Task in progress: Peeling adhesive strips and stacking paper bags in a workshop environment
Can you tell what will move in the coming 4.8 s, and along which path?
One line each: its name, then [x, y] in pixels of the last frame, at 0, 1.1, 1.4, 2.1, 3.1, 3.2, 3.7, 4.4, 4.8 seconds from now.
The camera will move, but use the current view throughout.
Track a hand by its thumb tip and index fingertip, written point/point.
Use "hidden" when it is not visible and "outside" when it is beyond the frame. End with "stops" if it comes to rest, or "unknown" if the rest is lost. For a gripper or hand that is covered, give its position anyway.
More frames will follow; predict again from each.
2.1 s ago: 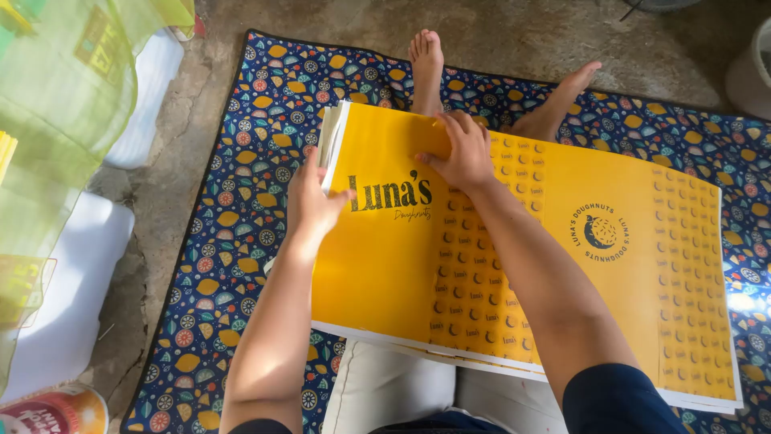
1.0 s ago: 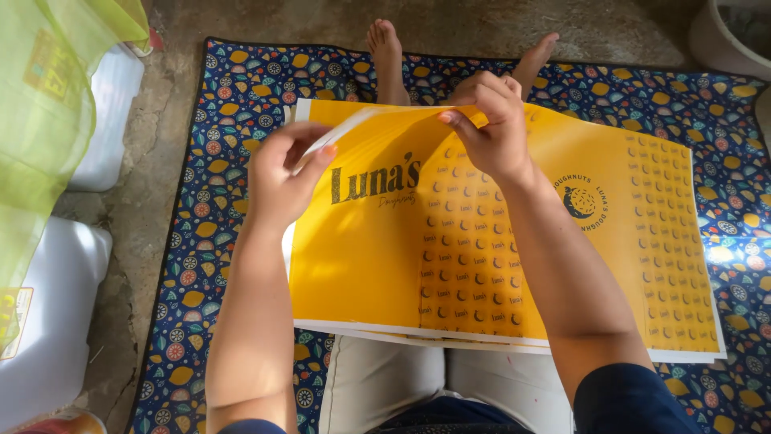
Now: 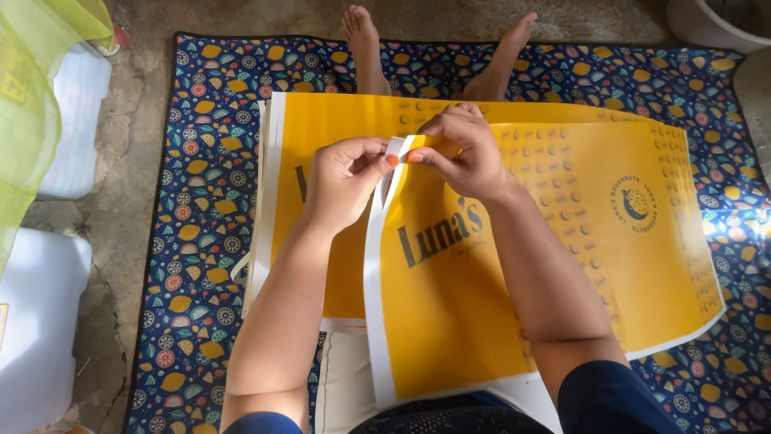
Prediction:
yellow Luna's Doughnuts printed sheet: [560, 247] [539, 216] [535, 217] [520, 211] [544, 245] [554, 240] [556, 241] [556, 238] [559, 244]
long white paper edge strip: [375, 247] [342, 199] [323, 202] [268, 244] [379, 213] [383, 208] [383, 209] [375, 202] [380, 210]
left hand: [397, 156]/[399, 152] [351, 205]/[350, 206] [323, 209]/[328, 209] [295, 252]/[273, 239] [361, 178]/[353, 165] [367, 175]/[355, 163] [362, 163]/[345, 151] [329, 148]/[329, 147] [330, 166]/[315, 157]
right hand: [412, 153]/[423, 143] [374, 183]/[376, 131] [367, 231]/[367, 184] [355, 228]/[343, 174] [390, 188]/[403, 149] [397, 190]/[383, 159] [374, 172]/[366, 154] [362, 173]/[353, 148] [409, 221]/[399, 180]

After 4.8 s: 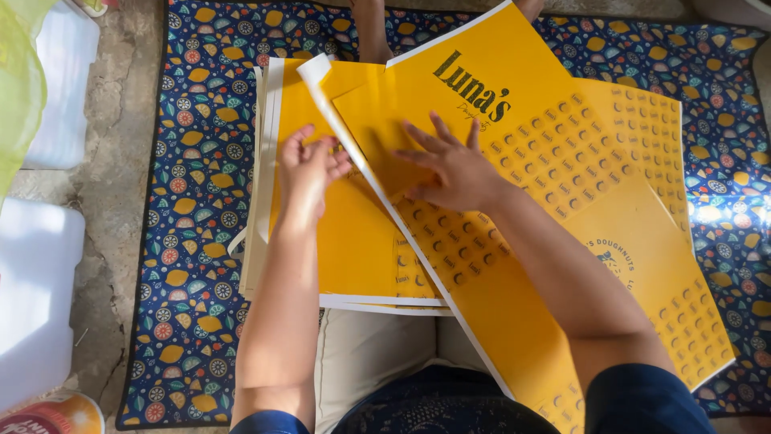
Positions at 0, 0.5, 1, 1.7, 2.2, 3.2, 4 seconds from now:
yellow Luna's Doughnuts printed sheet: [560, 223] [560, 212] [545, 184] [539, 173] stops
long white paper edge strip: [376, 187] [409, 205] [412, 198] [405, 179] [404, 181] [402, 176] [418, 199]
left hand: [324, 139]/[308, 130] [406, 197]/[379, 151] [393, 149]/[361, 112] [390, 128]/[366, 97] [393, 135]/[370, 98] [401, 103]/[375, 69] [425, 210]/[403, 159]
right hand: [406, 198]/[396, 155] [429, 204]/[441, 128] [440, 212]/[439, 148] [421, 145]/[438, 102] [407, 147]/[409, 117] [415, 144]/[407, 118] [448, 177]/[433, 151]

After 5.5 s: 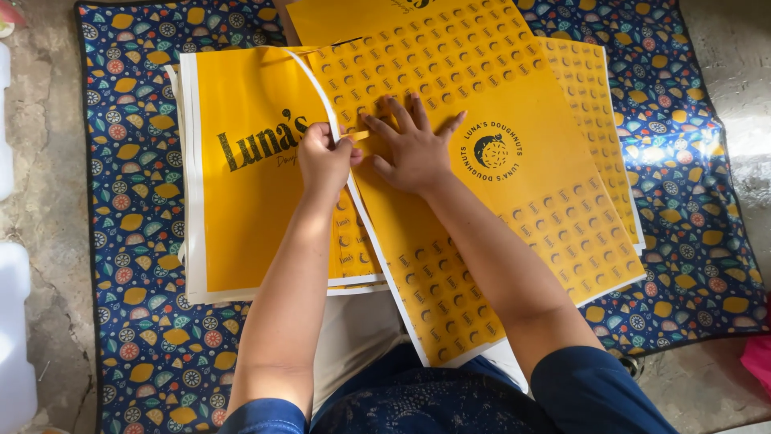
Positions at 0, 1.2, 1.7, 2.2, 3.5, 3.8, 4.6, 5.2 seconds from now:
yellow Luna's Doughnuts printed sheet: [470, 130] [452, 122] [456, 127] [455, 128] [529, 157] [497, 167] [479, 180] [482, 182]
long white paper edge strip: [349, 181] [345, 192] [351, 204] [331, 223] [315, 145] [322, 76] [315, 72] [316, 80]
left hand: [348, 139]/[344, 132] [352, 218]/[342, 193] [378, 244]/[366, 212] [366, 300]/[345, 243] [297, 224]/[282, 156] [313, 188]/[281, 146] [301, 178]/[289, 147] [290, 104]/[288, 102]
right hand: [377, 162]/[366, 119] [379, 216]/[369, 182] [414, 262]/[394, 201] [410, 260]/[399, 203] [651, 184]/[654, 194] [563, 230]/[583, 225] [367, 177]/[366, 133] [306, 157]/[300, 114]

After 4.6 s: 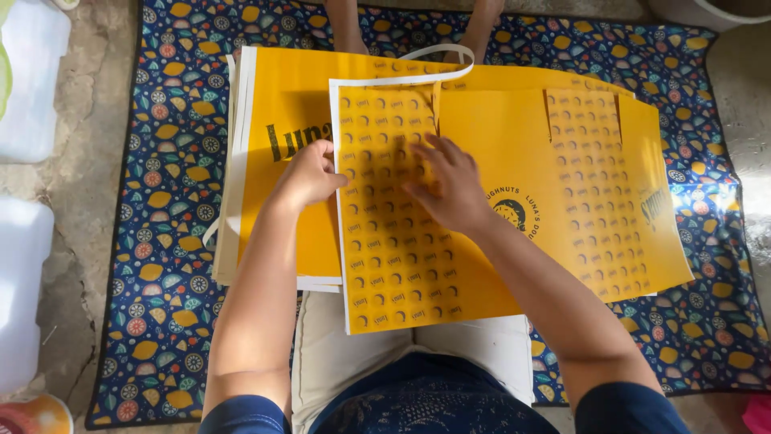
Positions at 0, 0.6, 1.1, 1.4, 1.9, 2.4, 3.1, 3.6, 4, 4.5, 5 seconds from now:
yellow Luna's Doughnuts printed sheet: [512, 203] [511, 205] [510, 202] [510, 202] [509, 202] [507, 200] [512, 200] [513, 202] [508, 189] stops
long white paper edge strip: [367, 82] [362, 90] [363, 91] [366, 93] [365, 93] [360, 88] [364, 96] [365, 95] [371, 83] [357, 63] [355, 75]
left hand: [339, 179]/[330, 148] [335, 108]/[333, 106] [332, 105]/[333, 102] [331, 131]/[335, 119] [336, 111]/[337, 111] [329, 109]/[335, 114] [336, 140]/[333, 103] [338, 161]/[326, 109] [331, 144]/[309, 96] [330, 150]/[313, 111] [328, 139]/[311, 106]
right hand: [406, 186]/[411, 144] [348, 160]/[348, 118] [341, 141]/[346, 109] [340, 140]/[344, 114] [337, 146]/[359, 104] [338, 145]/[347, 96] [356, 152]/[350, 124] [358, 156]/[350, 132] [357, 188]/[354, 144] [351, 180]/[349, 144] [347, 176]/[345, 140]

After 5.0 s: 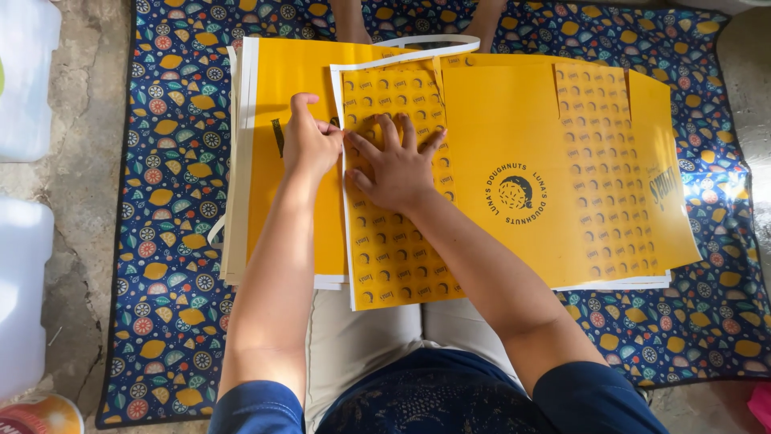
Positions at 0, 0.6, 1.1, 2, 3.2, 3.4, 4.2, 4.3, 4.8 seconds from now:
yellow Luna's Doughnuts printed sheet: [520, 181] [520, 180] [518, 179] [518, 178] [517, 161] stops
long white paper edge strip: [361, 66] [361, 67] [360, 66] [361, 48] [354, 48] [354, 47] [329, 86] [328, 69] [230, 166]
left hand: [334, 134]/[316, 100] [330, 134]/[313, 111] [331, 135]/[314, 115] [337, 158]/[319, 131] [325, 176]/[312, 154] [349, 206]/[328, 173] [360, 284]/[346, 255] [351, 284]/[338, 252] [88, 295]/[58, 294]
right hand: [355, 173]/[352, 135] [355, 177]/[355, 143] [355, 178]/[354, 143] [360, 183]/[351, 142] [355, 200]/[350, 162] [359, 205]/[353, 166] [379, 305]/[365, 238] [380, 303]/[362, 244] [382, 304]/[357, 248]

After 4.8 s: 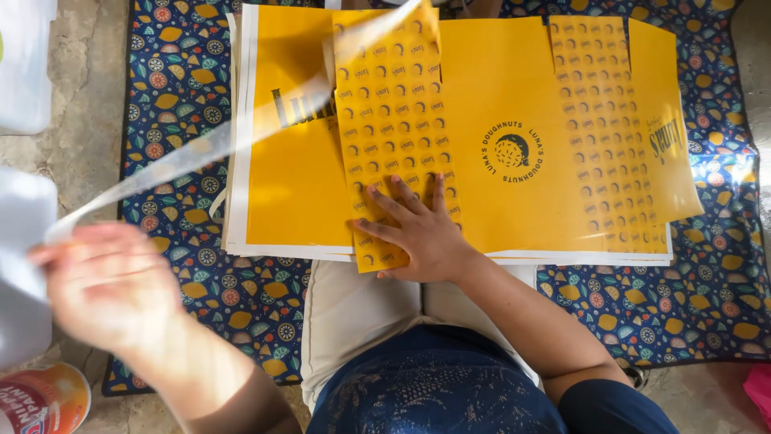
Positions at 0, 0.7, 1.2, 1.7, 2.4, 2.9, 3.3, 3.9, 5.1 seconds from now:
yellow Luna's Doughnuts printed sheet: [516, 142] [508, 142] [508, 147] [526, 141] [504, 137] [504, 137] [504, 137] [504, 137] [486, 157]
long white paper edge strip: [229, 139] [314, 87] outside [475, 168] [240, 260] [217, 324] [148, 287] [151, 330] [212, 273]
left hand: [91, 262]/[61, 258] [229, 167]/[181, 135] [215, 2]/[205, 13] [434, 261]/[422, 266] [144, 183]/[84, 145] [206, 293]/[220, 255] [192, 315]/[139, 296] [220, 295]/[160, 283] [358, 185]/[311, 129]
right hand: [379, 279]/[355, 224] [373, 282]/[346, 226] [372, 290]/[350, 219] [270, 241]/[260, 138] [296, 266]/[281, 247] [194, 331]/[214, 324] [189, 331]/[165, 314] [232, 361]/[204, 337] [619, 197]/[666, 206]

